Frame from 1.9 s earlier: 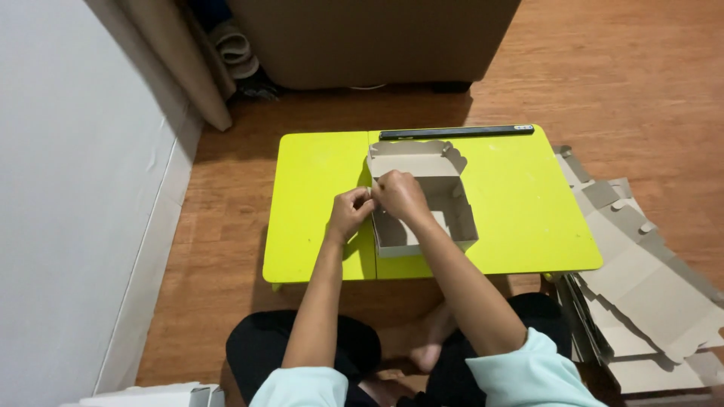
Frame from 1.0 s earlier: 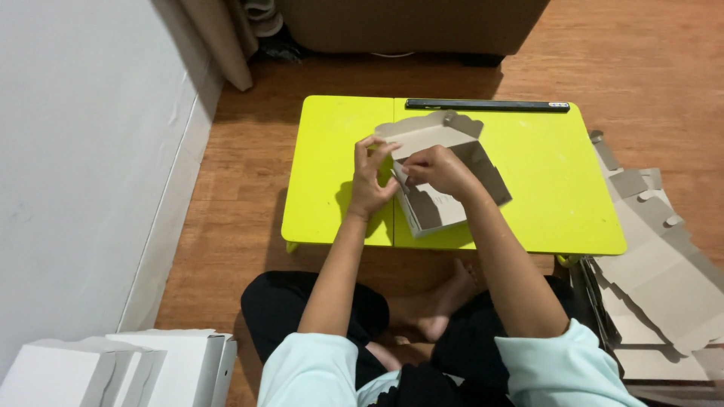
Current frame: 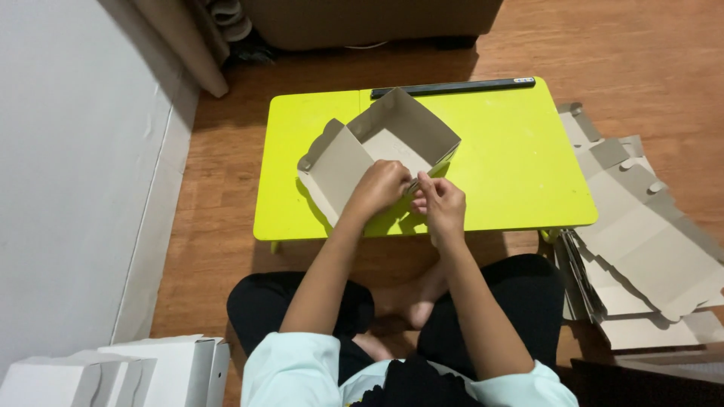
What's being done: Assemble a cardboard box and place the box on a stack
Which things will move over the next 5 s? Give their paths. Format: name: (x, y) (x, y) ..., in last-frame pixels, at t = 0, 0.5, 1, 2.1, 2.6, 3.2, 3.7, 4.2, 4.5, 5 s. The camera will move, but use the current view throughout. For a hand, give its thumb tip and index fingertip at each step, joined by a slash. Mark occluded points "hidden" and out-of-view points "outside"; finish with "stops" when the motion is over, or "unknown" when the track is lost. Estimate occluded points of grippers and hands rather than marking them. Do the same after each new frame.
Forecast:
left hand: (407, 189)/(412, 189) (408, 179)/(414, 187) (410, 167)/(410, 173) (404, 166)/(407, 171) (422, 173)/(422, 174) (414, 166)/(418, 169) (404, 165)/(413, 150) (410, 167)/(417, 152) (409, 166)/(417, 152) (408, 157)/(416, 141)
right hand: (419, 172)/(417, 182) (413, 168)/(417, 179) (423, 185)/(436, 169) (421, 181)/(432, 168) (412, 178)/(429, 166) (420, 175)/(435, 163) (415, 175)/(433, 162) (421, 175)/(433, 166) (422, 169)/(427, 170) (407, 191)/(414, 165)

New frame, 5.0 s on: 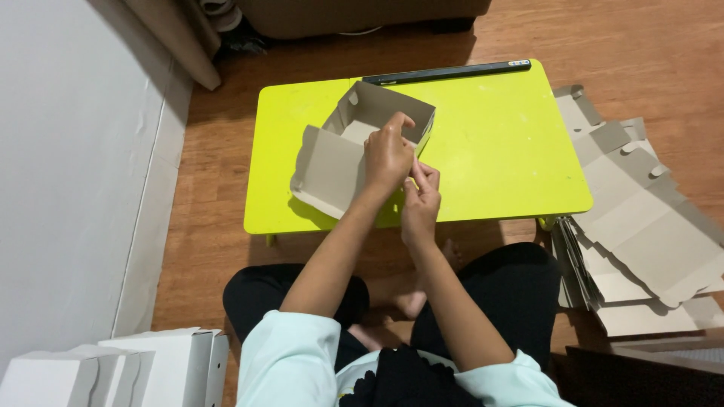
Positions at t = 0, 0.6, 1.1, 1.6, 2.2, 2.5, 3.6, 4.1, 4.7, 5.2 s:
white cardboard box with hinged lid: (361, 147) (361, 137) (373, 135) (402, 184) (423, 202) (423, 204) (404, 153) (391, 162) (387, 159) (395, 147)
left hand: (405, 146)/(413, 130) (406, 161)/(396, 167) (378, 175)/(381, 175) (325, 138)/(329, 135) (385, 170)/(397, 125) (377, 178)/(392, 134) (336, 115)/(330, 72) (317, 108)/(317, 97) (311, 108)/(316, 108) (341, 151)/(340, 142)
right hand: (405, 181)/(412, 155) (393, 196)/(390, 168) (464, 165)/(457, 152) (508, 99)/(475, 116) (497, 127)/(478, 119) (436, 105)/(427, 93) (479, 94)/(461, 79) (430, 141)/(414, 126) (429, 136)/(412, 120) (437, 124)/(419, 112)

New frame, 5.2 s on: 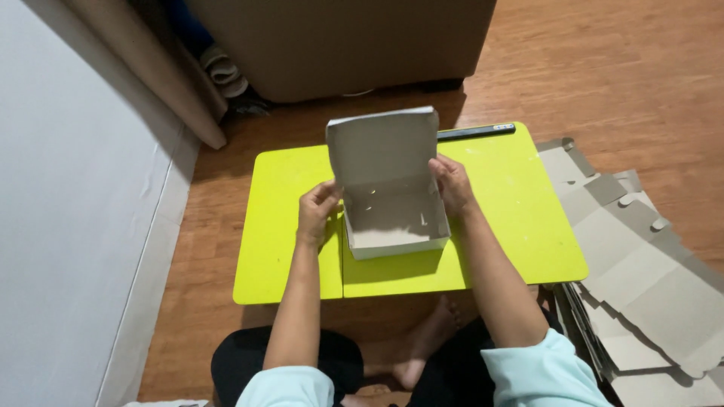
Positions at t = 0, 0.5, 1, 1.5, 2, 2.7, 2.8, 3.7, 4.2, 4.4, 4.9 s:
white cardboard box with hinged lid: (389, 187) (399, 193) (400, 188) (395, 182) (400, 193) (396, 202) (396, 200) (400, 177) (398, 172) stops
left hand: (343, 191)/(342, 183) (343, 179)/(345, 177) (361, 175)/(364, 177) (346, 181)/(345, 165) (345, 190)/(345, 170) (334, 186)/(346, 177) (336, 183)/(347, 176) (366, 173)/(360, 186) (363, 172)/(351, 180) stops
right hand: (423, 166)/(408, 156) (443, 156)/(436, 148) (448, 157)/(436, 164) (440, 169)/(433, 151) (442, 175)/(438, 153) (442, 178)/(429, 164) (445, 171)/(431, 163) (437, 160)/(441, 169) stops

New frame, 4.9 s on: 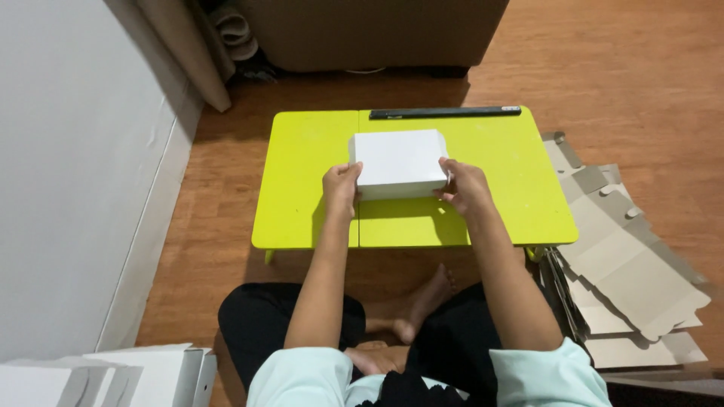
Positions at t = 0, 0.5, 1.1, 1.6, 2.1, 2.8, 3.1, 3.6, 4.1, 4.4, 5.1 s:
white cardboard box with hinged lid: (399, 163) (400, 163) (396, 172) (403, 173) (403, 171) (404, 172) (399, 172) (398, 173) (394, 174) (385, 183) (390, 180)
left hand: (361, 163)/(353, 167) (357, 162)/(345, 142) (369, 176)/(352, 151) (376, 184)/(352, 154) (379, 189)/(357, 158) (380, 192)/(364, 161) (379, 192)/(361, 161) (372, 186)/(355, 156) (366, 187)/(348, 162) (349, 196)/(338, 181) (358, 198)/(332, 172)
right hand: (442, 160)/(443, 166) (446, 159)/(443, 146) (425, 177)/(437, 151) (440, 176)/(462, 146) (434, 177)/(445, 153) (444, 175)/(467, 147) (432, 178)/(440, 155) (430, 178)/(439, 154) (425, 184)/(435, 156) (419, 191)/(424, 162) (435, 183)/(439, 152)

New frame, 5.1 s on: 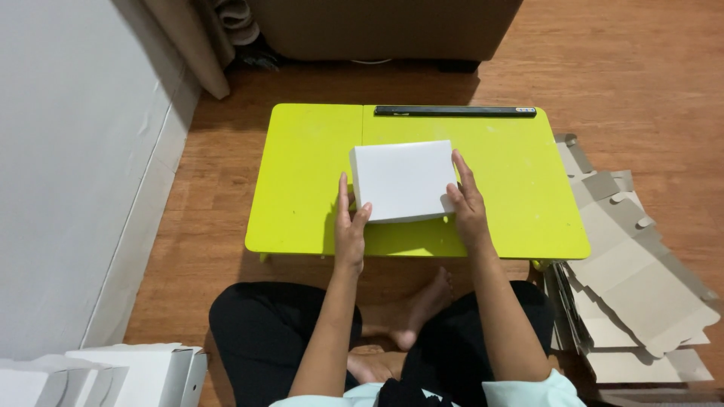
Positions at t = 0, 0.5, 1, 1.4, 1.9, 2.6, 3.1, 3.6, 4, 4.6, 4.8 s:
left hand: (372, 199)/(344, 170) (359, 175)/(338, 158) (354, 174)/(344, 149) (363, 179)/(345, 147) (368, 191)/(352, 156) (356, 190)/(345, 158) (357, 188)/(350, 161) (374, 194)/(351, 158) (370, 191)/(352, 160) stops

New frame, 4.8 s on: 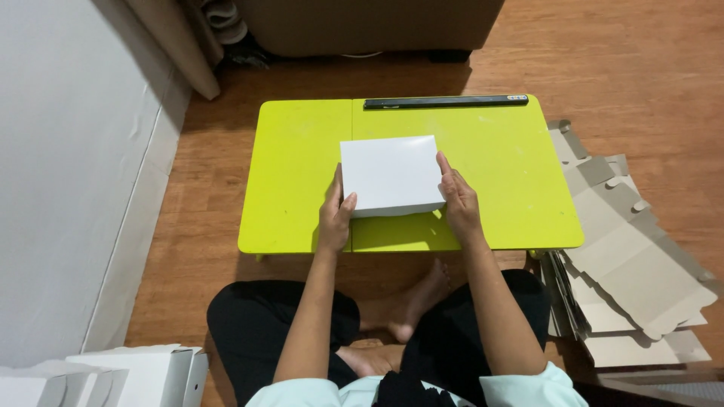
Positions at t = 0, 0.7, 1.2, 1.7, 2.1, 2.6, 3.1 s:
white cardboard box with hinged lid: (391, 176) (262, 162) (138, 199) outside outside outside hidden
left hand: (355, 193)/(339, 163) (211, 203)/(227, 186) (79, 260)/(90, 240) outside outside outside unknown
right hand: (446, 176)/(439, 154) (435, 170)/(420, 171) (209, 178)/(197, 147) (374, 135)/(390, 119) (393, 144)/(396, 164) (384, 152)/(397, 148) (357, 196)/(376, 170)

